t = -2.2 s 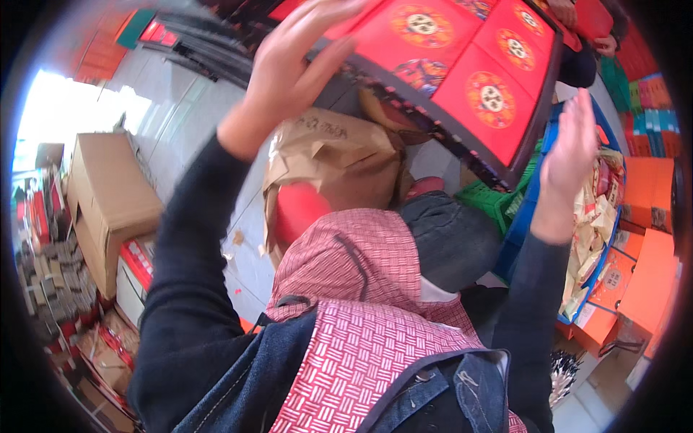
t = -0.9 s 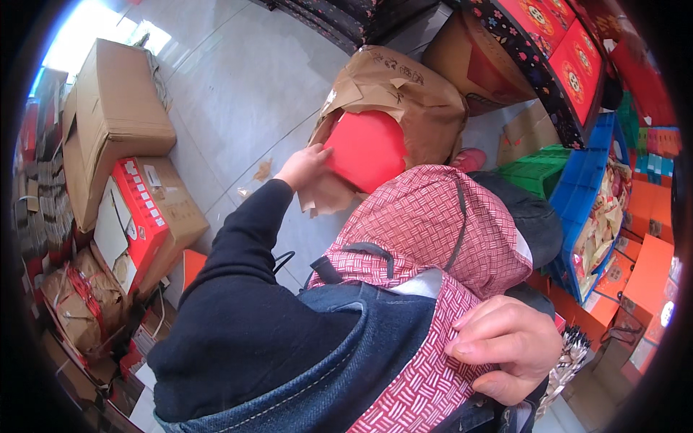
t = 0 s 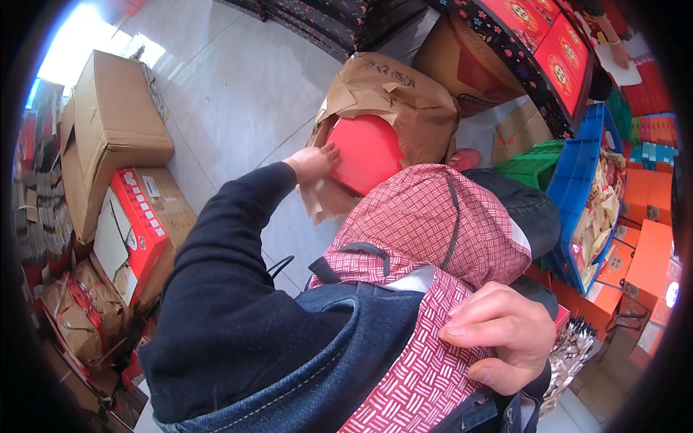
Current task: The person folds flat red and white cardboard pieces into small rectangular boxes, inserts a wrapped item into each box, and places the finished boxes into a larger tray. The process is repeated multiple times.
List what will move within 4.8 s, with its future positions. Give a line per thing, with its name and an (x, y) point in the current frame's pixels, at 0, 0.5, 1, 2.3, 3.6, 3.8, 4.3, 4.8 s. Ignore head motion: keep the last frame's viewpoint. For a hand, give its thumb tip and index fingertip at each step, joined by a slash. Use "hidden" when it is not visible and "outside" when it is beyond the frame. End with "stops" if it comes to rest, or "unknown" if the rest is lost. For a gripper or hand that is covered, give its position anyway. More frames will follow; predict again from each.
stack of flat red and white cardboard blanks: (365, 152) (366, 153) (365, 153) (365, 153) (481, 382) (622, 335) (545, 284) (562, 228)
left hand: (323, 172)/(336, 157) (322, 170)/(336, 158) (338, 163)/(324, 149) (327, 152)/(321, 146) (426, 132)/(473, 117) unknown
right hand: (464, 380)/(450, 333) (455, 379)/(443, 337) (452, 375)/(441, 333) (468, 360)/(462, 338) (488, 244)/(513, 210) (616, 262)/(623, 237) (531, 323)/(536, 307) (531, 313)/(532, 298)

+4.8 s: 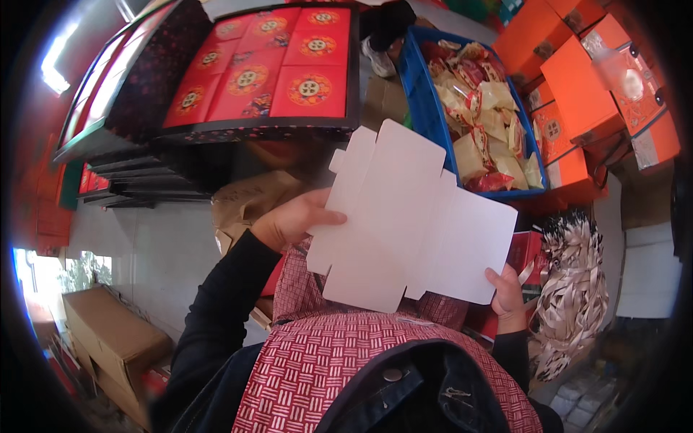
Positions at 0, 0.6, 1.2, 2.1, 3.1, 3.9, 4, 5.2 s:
stack of flat red and white cardboard blanks: (403, 222) (427, 239) (477, 200) (460, 202) (463, 201) (460, 200) (460, 200) (462, 194)
left hand: (347, 220)/(362, 200) (367, 219)/(388, 196) (446, 132)/(458, 111) (408, 269)/(424, 253) (407, 264)/(424, 253) (409, 255)/(406, 254) (409, 255)/(406, 254) (409, 250)/(397, 247)
right hand: (488, 272)/(483, 256) (503, 283)/(505, 270) (513, 280)/(517, 269) (452, 291)/(461, 267) (455, 288)/(462, 272) (447, 279)/(453, 278) (444, 278)/(449, 276) (461, 281)/(478, 271)

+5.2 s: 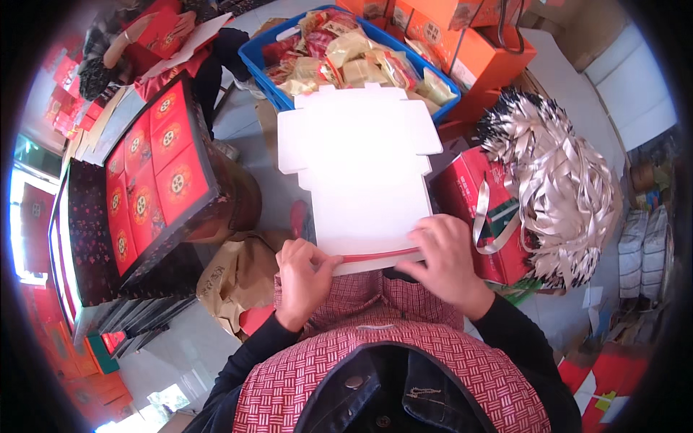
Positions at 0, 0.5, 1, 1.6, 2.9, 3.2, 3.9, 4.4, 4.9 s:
stack of flat red and white cardboard blanks: (363, 168) (357, 151) stops
red and white cardboard box blank: (363, 171) (380, 110) (367, 194) (362, 207) (365, 172) (364, 179) (357, 180) (374, 227) (394, 185)
left hand: (337, 256)/(321, 263) (308, 190)/(340, 187) (279, 214)/(277, 215) (314, 256)/(310, 247) (343, 246)/(336, 248) (352, 255)/(347, 247) (287, 256)/(285, 252) (259, 200)/(286, 202) (289, 193)/(292, 166)
right hand: (407, 255)/(416, 237) (534, 152)/(541, 142) (455, 67)/(446, 59) (409, 278)/(409, 270) (403, 246)/(408, 244) (450, 396)/(439, 399) (368, 261)/(375, 258) (478, 290)/(472, 286) (486, 225)/(491, 206)

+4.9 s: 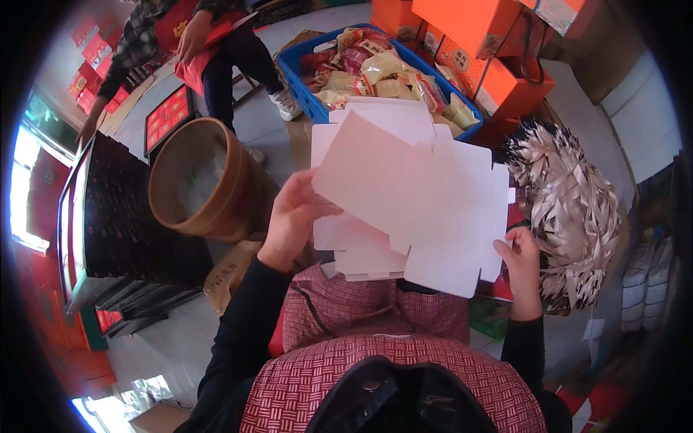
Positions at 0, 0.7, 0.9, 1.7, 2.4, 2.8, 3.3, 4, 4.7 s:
red and white cardboard box blank: (417, 200) (395, 219) (417, 204) (404, 298) (389, 297) (381, 301) (385, 299) (381, 297) (369, 302)
left hand: (320, 197)/(325, 172) (309, 185)/(321, 182) (321, 171)/(335, 161) (381, 307)/(375, 278) (376, 298)/(367, 274) (378, 301)/(377, 289) (371, 290)/(374, 285) (358, 283)/(367, 280) (356, 282)/(364, 283)
right hand: (498, 245)/(503, 228) (497, 222)/(485, 203) (490, 201)/(477, 183) (400, 253)/(396, 263) (389, 269)/(384, 265) (381, 274)/(378, 267) (392, 273)/(380, 265) (389, 274)/(375, 260) (386, 289)/(372, 272)

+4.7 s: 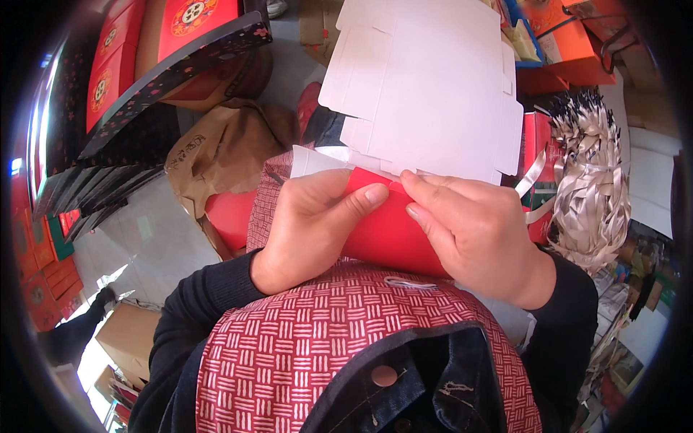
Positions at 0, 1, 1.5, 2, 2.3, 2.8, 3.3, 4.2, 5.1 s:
red and white cardboard box blank: (392, 222) (447, 129) (435, 90) (417, 83) (411, 78) (404, 76) (405, 75) (408, 87) (399, 79)
left hand: (382, 188)/(387, 190) (450, 10)/(428, 23) (452, 216)/(451, 190) (424, 148)/(422, 108) (418, 146)/(415, 103) (406, 144)/(406, 114) (418, 148)/(417, 113) (433, 158)/(430, 118) (413, 156)/(419, 132)
right hand: (420, 209)/(408, 179) (509, 216)/(511, 151) (451, 159)/(445, 126) (465, 126)/(449, 107) (458, 117)/(445, 105) (467, 118)/(447, 110) (458, 142)/(468, 108) (461, 139)/(457, 120) (454, 148)/(462, 120)

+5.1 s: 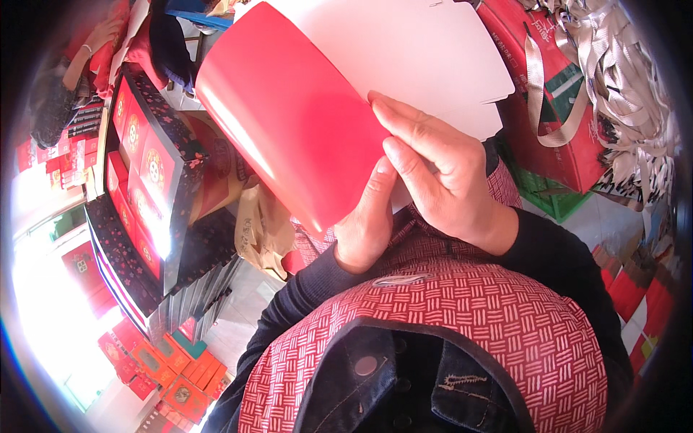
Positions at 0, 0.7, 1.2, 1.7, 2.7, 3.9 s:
red and white cardboard box blank: (295, 117) (344, 114) (358, 140) (368, 157) (379, 152) (387, 158)
left hand: (376, 163)/(373, 129) (397, 293)/(434, 240) (349, 149)/(252, 102) (303, 128)/(258, 76) (301, 92)/(275, 73) (311, 96)/(266, 51)
right hand: (391, 139)/(378, 101) (390, 111)/(384, 79) (391, 181)/(438, 71) (425, 53)/(390, 20) (312, 45)/(306, 39) (302, 62)/(299, 57)

